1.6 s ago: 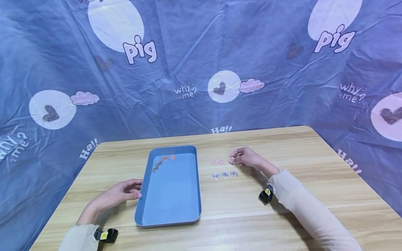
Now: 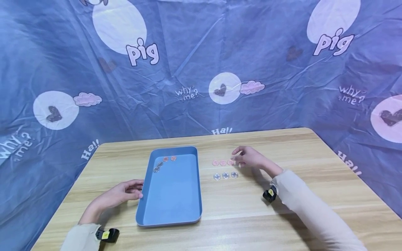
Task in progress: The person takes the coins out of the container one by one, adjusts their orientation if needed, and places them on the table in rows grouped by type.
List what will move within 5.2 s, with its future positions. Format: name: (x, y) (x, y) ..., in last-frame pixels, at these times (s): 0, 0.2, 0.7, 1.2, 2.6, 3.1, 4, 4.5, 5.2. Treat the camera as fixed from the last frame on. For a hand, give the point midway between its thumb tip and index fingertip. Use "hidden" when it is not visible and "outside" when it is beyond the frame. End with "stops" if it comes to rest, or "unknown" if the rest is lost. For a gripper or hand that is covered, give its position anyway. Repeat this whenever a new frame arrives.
right hand: (238, 158) (240, 152) (230, 140) (206, 137) (161, 149) (160, 160) (157, 169) (157, 171) (160, 176)

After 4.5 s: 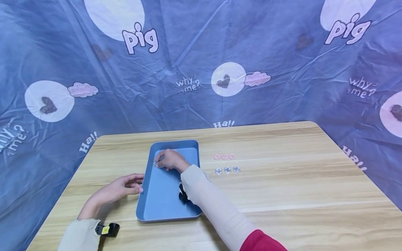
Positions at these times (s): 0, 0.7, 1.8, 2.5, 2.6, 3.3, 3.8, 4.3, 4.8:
silver coin: (157, 165) (159, 168) (159, 170) (150, 165) (151, 164) (175, 145) (203, 140) (230, 149) (241, 158)
right hand: (158, 166) (161, 171) (159, 171) (152, 166) (153, 165) (178, 145) (208, 141) (235, 149) (247, 159)

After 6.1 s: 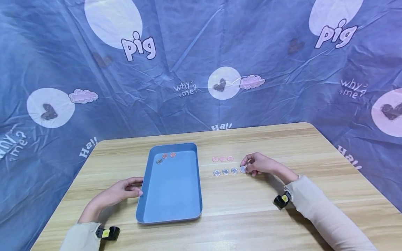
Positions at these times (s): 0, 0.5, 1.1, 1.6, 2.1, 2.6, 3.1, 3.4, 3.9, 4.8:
right hand: (248, 171) (248, 171) (249, 173) (250, 155) (235, 137) (204, 132) (173, 138) (163, 142) (158, 152) (160, 160)

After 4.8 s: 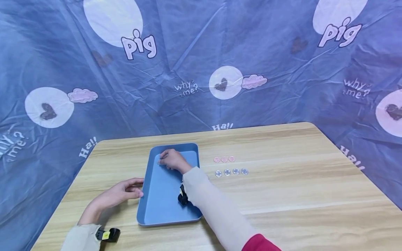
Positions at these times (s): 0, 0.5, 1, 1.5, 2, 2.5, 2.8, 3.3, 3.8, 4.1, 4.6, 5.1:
silver coin: (161, 162) (160, 162) (161, 163) (162, 166) (161, 166) (162, 167) (161, 165) (158, 153) (172, 147) (187, 144) (217, 142) (238, 150)
right hand: (161, 161) (161, 161) (161, 163) (164, 167) (164, 169) (164, 168) (160, 166) (160, 154) (174, 147) (190, 144) (221, 144) (242, 152)

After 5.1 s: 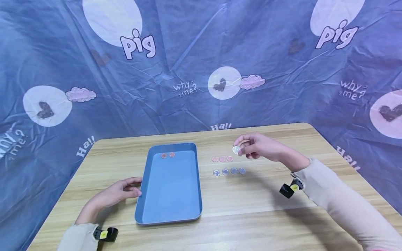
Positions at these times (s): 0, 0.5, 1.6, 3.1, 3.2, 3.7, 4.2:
silver coin: (237, 150) (247, 160) (251, 170) stops
right hand: (241, 152) (252, 162) (256, 172) (258, 170) (259, 165) (246, 133) (207, 129)

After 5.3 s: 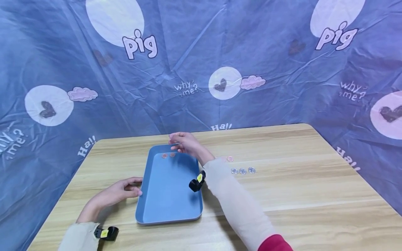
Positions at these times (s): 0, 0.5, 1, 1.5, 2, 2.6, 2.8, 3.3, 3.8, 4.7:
right hand: (172, 138) (171, 148) (172, 150) (172, 153) (173, 155) (173, 155) (173, 156) (173, 158) (174, 160) (169, 158)

